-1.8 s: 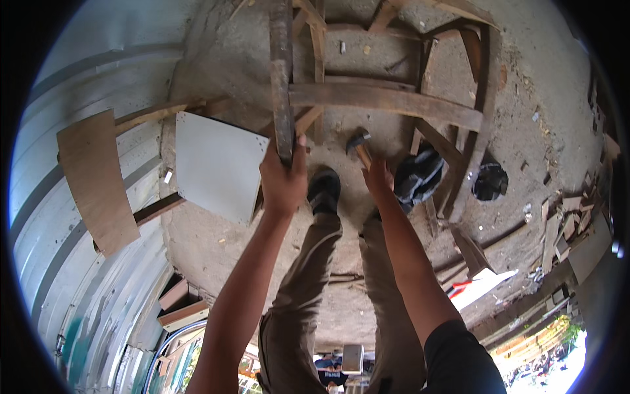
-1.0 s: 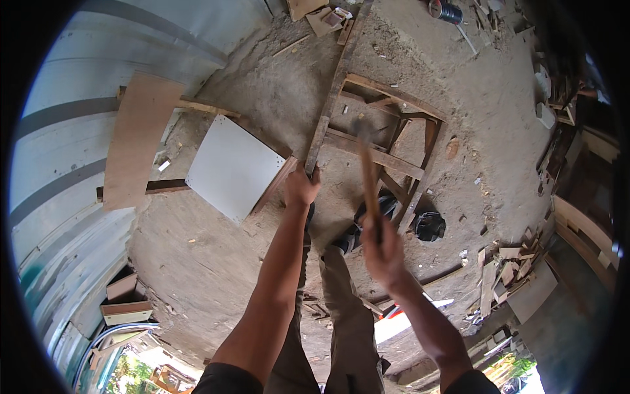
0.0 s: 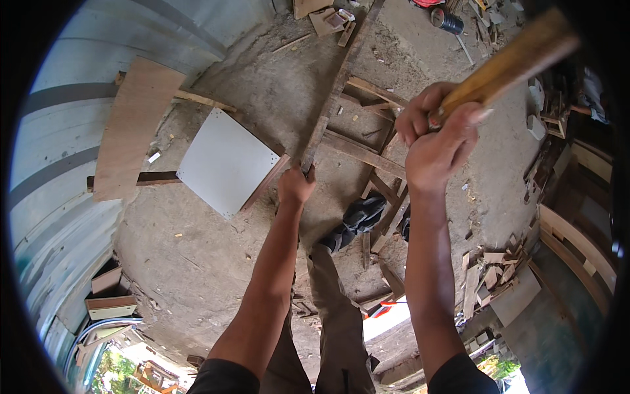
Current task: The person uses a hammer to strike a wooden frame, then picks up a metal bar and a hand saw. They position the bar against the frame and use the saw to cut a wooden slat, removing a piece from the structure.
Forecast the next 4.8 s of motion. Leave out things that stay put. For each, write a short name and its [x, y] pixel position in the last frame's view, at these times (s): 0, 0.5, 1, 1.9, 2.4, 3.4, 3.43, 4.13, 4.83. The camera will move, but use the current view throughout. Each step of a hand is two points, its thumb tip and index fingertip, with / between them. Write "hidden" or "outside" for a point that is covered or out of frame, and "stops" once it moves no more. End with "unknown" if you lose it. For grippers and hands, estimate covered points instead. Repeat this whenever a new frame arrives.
claw hammer with wooden handle: [507, 69] [373, 161] [466, 171] [439, 165] [438, 168] [417, 200] [417, 202] [422, 192] [440, 166]
bare wooden chair frame: [364, 138] [367, 137] [376, 140] [375, 130] [374, 131] [367, 162] [368, 161] [372, 136] [372, 129]
left hand: [313, 167]/[299, 166] [317, 169]/[304, 170] [330, 130]/[309, 118] [326, 109]/[311, 132] [325, 111]/[310, 133] [321, 94]/[322, 92] [321, 93]/[322, 93] [343, 46]/[344, 51] [353, 46]/[335, 36]
right hand: [477, 110]/[421, 120] [365, 194]/[353, 208] [442, 178]/[438, 181] [417, 176]/[411, 185] [417, 176]/[411, 186] [425, 167]/[416, 165] [426, 168]/[416, 165] [429, 167]/[424, 163] [443, 140]/[440, 140]

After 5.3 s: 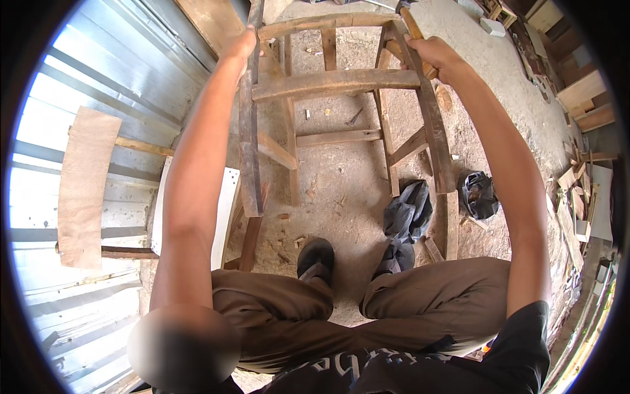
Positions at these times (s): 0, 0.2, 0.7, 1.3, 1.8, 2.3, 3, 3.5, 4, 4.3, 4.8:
claw hammer with wooden handle: [415, 34] [444, 14] [444, 37] [450, 29] [407, 133] [417, 127] stops
bare wooden chair frame: [340, 89] [345, 64] [338, 30] [318, 42] [318, 42] [321, 36] [314, 26] [318, 28] [317, 37] stops
left hand: [251, 22]/[251, 35] outside/[245, 10] [221, 26]/[235, 32] [202, 66]/[213, 76] [317, 33]/[298, 18] [329, 24]/[308, 32] [327, 27]/[310, 36] [327, 25]/[308, 32] [319, 18]/[316, 41] [318, 15]/[313, 42] [320, 13]/[314, 39]
right hand: [404, 37]/[406, 51] [425, 16]/[423, 33] [412, 72]/[417, 73] [436, 60]/[442, 62] [407, 146]/[414, 136] outside [384, 34]/[386, 9] [379, 29]/[392, 10] [372, 43]/[393, 44] [371, 39]/[391, 41] [372, 38]/[395, 41]

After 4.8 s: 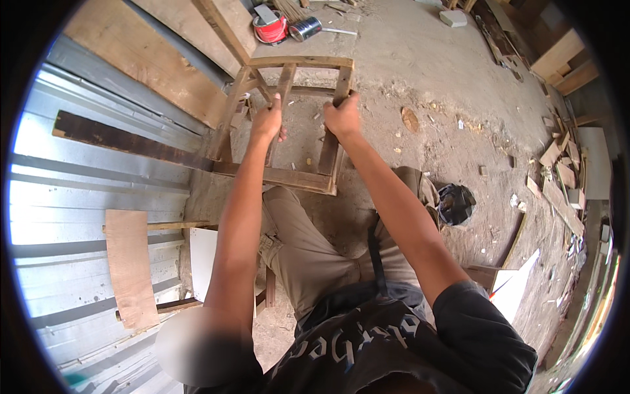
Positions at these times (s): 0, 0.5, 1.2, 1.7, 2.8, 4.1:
bare wooden chair frame: [283, 116] [289, 115] [303, 131] [299, 130] [277, 134] [285, 127]
left hand: [280, 91]/[282, 111] [276, 90]/[273, 109] [348, 137]/[327, 116] [316, 168]/[315, 130] [225, 139]/[221, 147] [219, 141]/[236, 161]
right hand: [328, 102]/[350, 94] [321, 98]/[349, 91] [370, 91]/[383, 90] [350, 76]/[362, 78] [331, 94]/[337, 103] [343, 94]/[350, 115]

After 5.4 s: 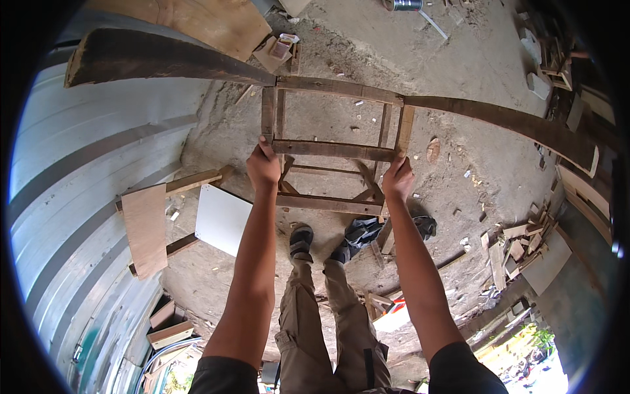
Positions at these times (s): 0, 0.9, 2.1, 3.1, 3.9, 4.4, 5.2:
bare wooden chair frame: [335, 150] [332, 150] [330, 148] [349, 155] stops
long dark wooden slat: hidden hidden hidden hidden [361, 334] [362, 329] [362, 321]
left hand: [265, 138]/[271, 148] [261, 135]/[270, 149] [260, 132]/[271, 144] [322, 293]/[319, 287] [333, 330]/[330, 324] [336, 286]/[334, 281] [342, 303]/[341, 299]
right hand: [402, 154]/[396, 164] [402, 153]/[396, 160] [400, 150]/[398, 158] [341, 321]/[339, 323] [319, 326]/[317, 324] [324, 296]/[326, 298] [339, 303]/[342, 304]

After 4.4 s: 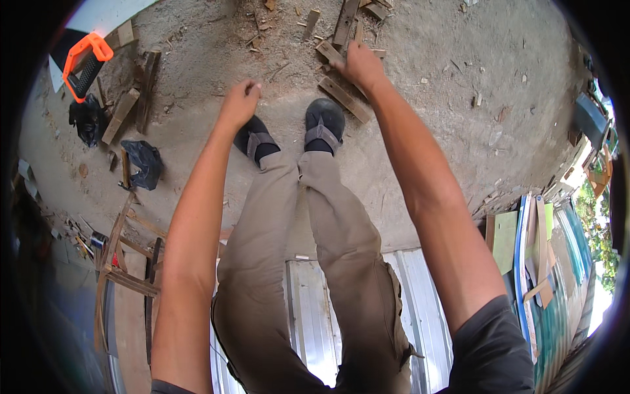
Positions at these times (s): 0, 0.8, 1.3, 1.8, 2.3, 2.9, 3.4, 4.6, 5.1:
long dark wooden slat: outside outside [330, 12] [334, 8] [407, 75] [501, 182] [570, 353] hidden hidden
white curved board: [103, 18] [103, 18] [103, 18] outside outside outside stops
left hand: [263, 85]/[262, 87] [272, 64]/[275, 65] [216, 71]/[223, 72] [163, 26]/[202, 11] [156, 13]/outside [399, 123]/[381, 120] [504, 338]/[477, 316] unknown
right hand: [338, 61]/[355, 47] [359, 9]/[362, 1] [385, 72]/[389, 65] [390, 68]/[391, 67] [478, 164]/[480, 163] [504, 249]/[511, 242] [515, 323]/[519, 311] unknown

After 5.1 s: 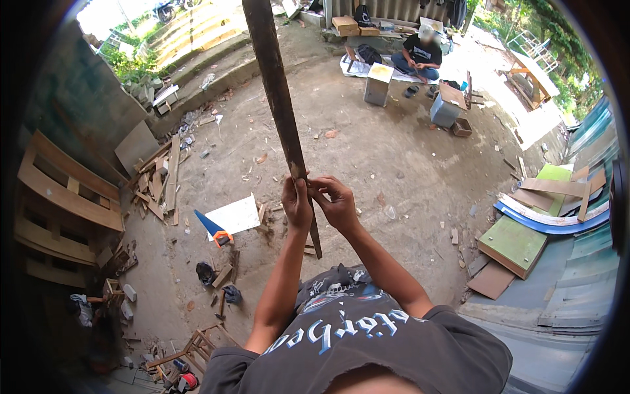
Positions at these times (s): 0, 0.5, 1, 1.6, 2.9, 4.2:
long dark wooden slat: [290, 143] [277, 154] [254, 162] [238, 170] [172, 294] [238, 322]
left hand: [297, 180]/[306, 174] [290, 197]/[302, 197] [269, 198]/[280, 190] [238, 178]/[251, 171] [217, 349]/[221, 343] [236, 339]/[231, 348]
right hand: [311, 191]/[311, 185] [306, 204]/[307, 201] [297, 209]/[295, 194] [342, 175]/[341, 177] [225, 275]/[222, 266] [243, 313]/[244, 308]

